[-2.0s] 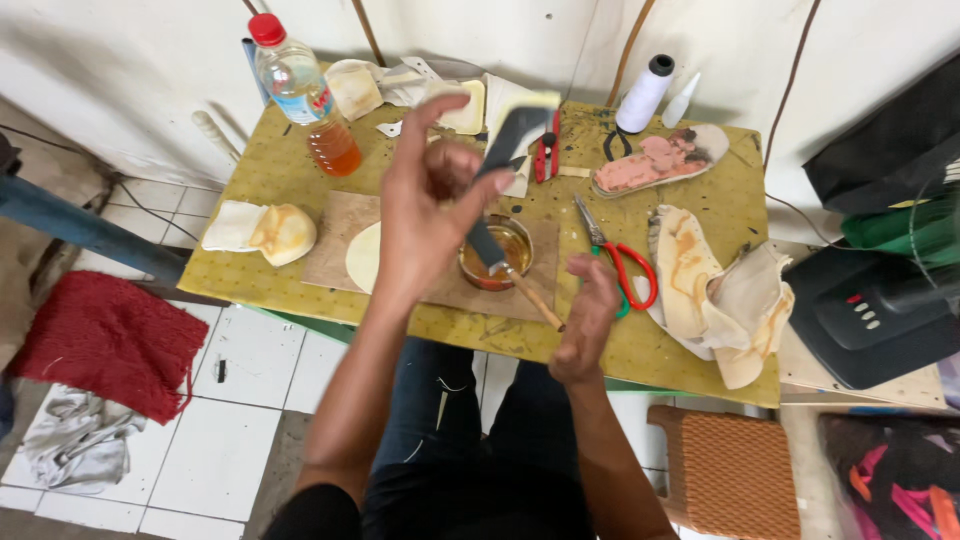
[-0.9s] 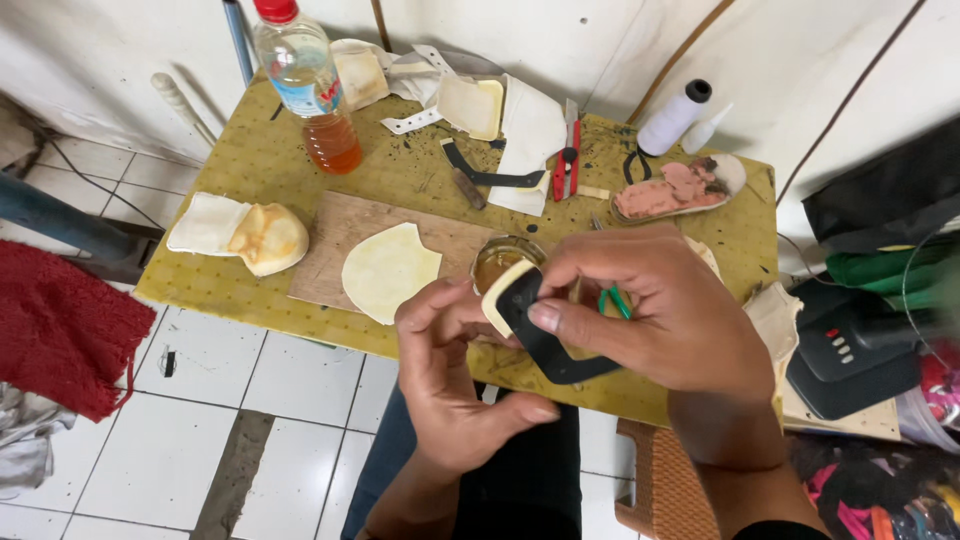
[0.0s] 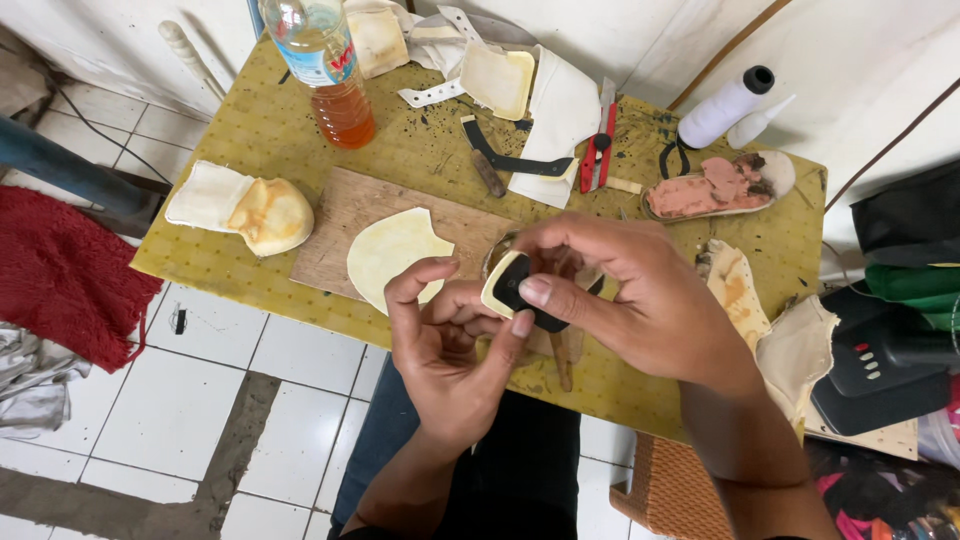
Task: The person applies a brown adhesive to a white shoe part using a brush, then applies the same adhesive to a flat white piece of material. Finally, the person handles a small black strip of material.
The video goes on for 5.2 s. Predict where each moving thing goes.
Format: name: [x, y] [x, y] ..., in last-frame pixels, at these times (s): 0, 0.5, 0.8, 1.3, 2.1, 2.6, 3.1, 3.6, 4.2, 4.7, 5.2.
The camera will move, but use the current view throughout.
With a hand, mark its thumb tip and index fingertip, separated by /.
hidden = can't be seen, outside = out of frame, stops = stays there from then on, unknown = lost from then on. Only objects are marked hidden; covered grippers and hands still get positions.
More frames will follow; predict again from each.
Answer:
black and white curved strip: [534, 300] [536, 333] [544, 349] [562, 366] [567, 375] [566, 384] [561, 390] [564, 374] [562, 378] [545, 343] [508, 340]
left hand: [524, 317]/[455, 269] [494, 335]/[514, 334] [512, 349]/[527, 340] [531, 348]/[547, 347] [544, 357]/[553, 353] [548, 365]/[553, 359] [544, 364]/[542, 365] [533, 353]/[551, 363] [546, 351]/[537, 367] [526, 359]/[545, 346] [505, 360]/[512, 362]
right hand: [524, 287]/[510, 258] [547, 329]/[562, 337] [554, 343]/[579, 349] [575, 364]/[599, 372] [574, 373]/[613, 376] [579, 372]/[603, 387] [571, 382]/[615, 393] [572, 367]/[605, 373] [572, 376]/[608, 382] [553, 324]/[562, 329] [524, 338]/[547, 342]

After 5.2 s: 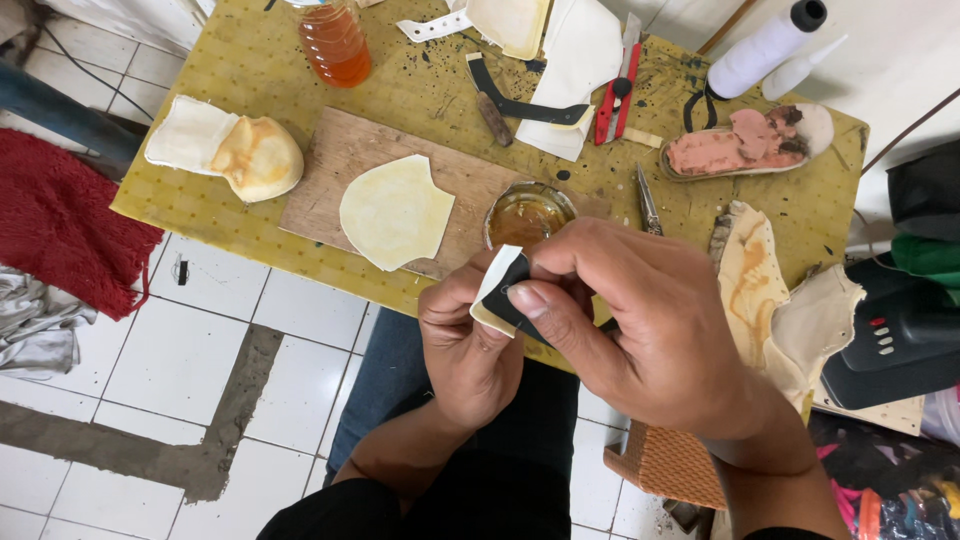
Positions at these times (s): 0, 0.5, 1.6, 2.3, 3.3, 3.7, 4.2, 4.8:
black and white curved strip: [504, 293] [498, 285] [511, 308] [514, 300] [508, 316] [515, 314] [514, 314] [523, 320]
left hand: [500, 314]/[508, 317] [492, 309]/[504, 305] [477, 317]/[499, 316] [486, 317]/[496, 300] [481, 326]/[498, 319] [488, 323]/[503, 320] [491, 319]/[488, 325] [498, 330]/[508, 324]
right hand: [521, 290]/[547, 295] [521, 283]/[544, 293] [523, 303]/[554, 316] [529, 301]/[547, 302] [522, 312]/[540, 318] [529, 308]/[555, 319] [530, 313]/[555, 324] [537, 318]/[564, 324]

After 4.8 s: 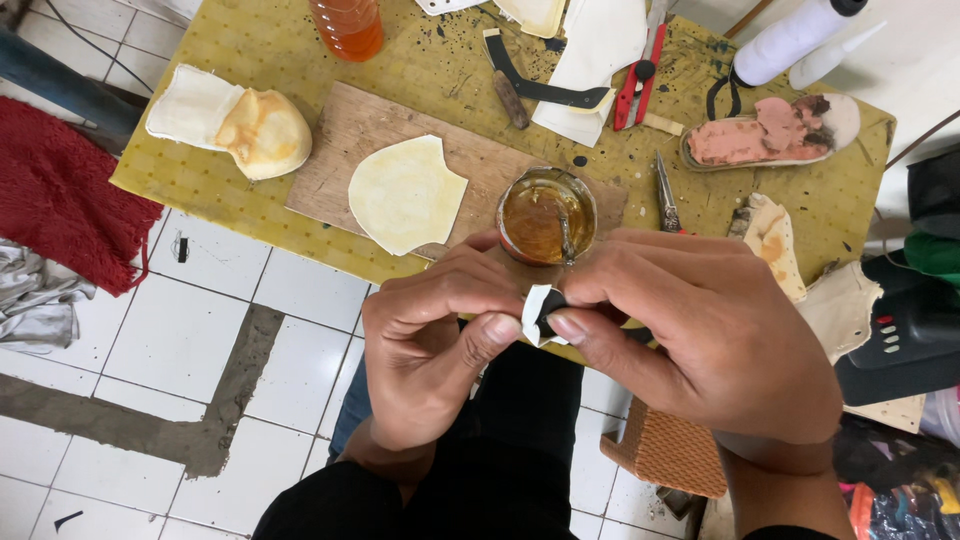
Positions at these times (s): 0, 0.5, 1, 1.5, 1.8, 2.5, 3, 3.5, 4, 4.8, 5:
black and white curved strip: [546, 314] [551, 311] [547, 299] [512, 262] [501, 269] [493, 278] [507, 280] [511, 281] [484, 273] [496, 260] [498, 255]
left hand: [521, 323]/[531, 316] [533, 307]/[523, 317] [513, 315]/[526, 314] [481, 281]/[494, 281] [461, 292]/[485, 283] [459, 281]/[470, 285] [472, 294]/[483, 290] [472, 296]/[490, 290] [444, 273]/[461, 280] [461, 271]/[478, 268] [464, 262]/[471, 267]
right hand: [562, 311]/[588, 319] [573, 311]/[592, 313] [557, 299]/[585, 303] [519, 263]/[547, 266] [512, 273]/[537, 278] [501, 297]/[514, 288] [512, 281]/[526, 277] [518, 279]/[531, 278] [491, 290]/[506, 279] [511, 256]/[529, 253] [504, 254]/[536, 253]

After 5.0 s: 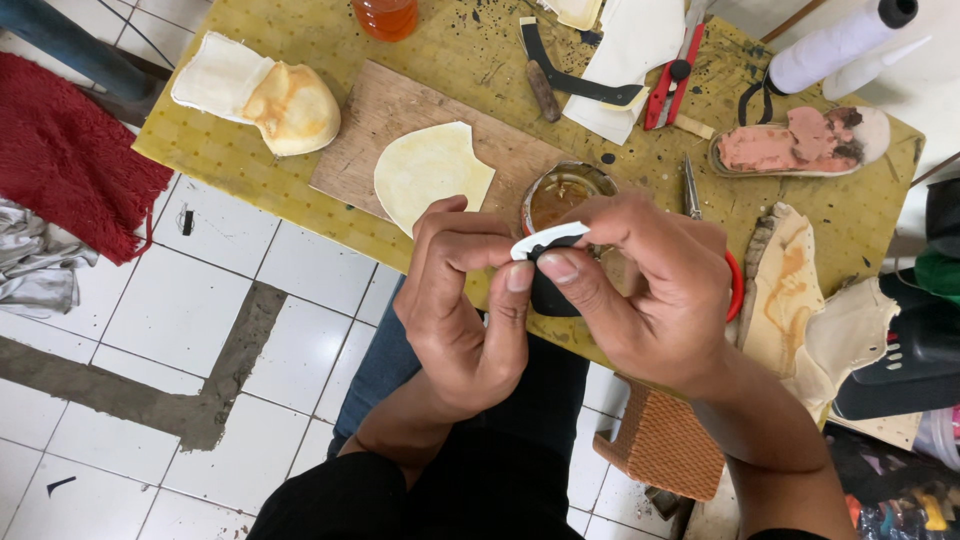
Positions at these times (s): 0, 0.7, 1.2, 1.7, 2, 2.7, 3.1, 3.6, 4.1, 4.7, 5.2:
black and white curved strip: [546, 255] [558, 263] [568, 254] [564, 250] [568, 249] [565, 243] [564, 247] [555, 251] [553, 243] [509, 110] [595, 136]
scissors with red and green handles: [694, 214] [694, 214] [694, 214] [694, 214] [694, 214] [694, 214] [694, 214] [694, 214] [694, 214] [694, 214] [735, 252]
left hand: [514, 261]/[517, 266] [511, 262]/[522, 263] [536, 261]/[539, 259] [546, 253]/[540, 264] [542, 255]/[539, 257] [540, 252]/[540, 259] [534, 249]/[535, 254] [531, 248]/[524, 252] [560, 241]/[552, 236] [576, 290]/[554, 281] [626, 307]/[623, 271]
right hand: [553, 255]/[582, 255] [557, 292]/[544, 245] [583, 247]/[577, 223] [574, 235]/[573, 221] [572, 239]/[570, 230] [572, 242]/[571, 222] [580, 238]/[567, 217] [561, 258]/[560, 235] [572, 242]/[579, 229] [727, 249]/[726, 222] [689, 325]/[725, 270]

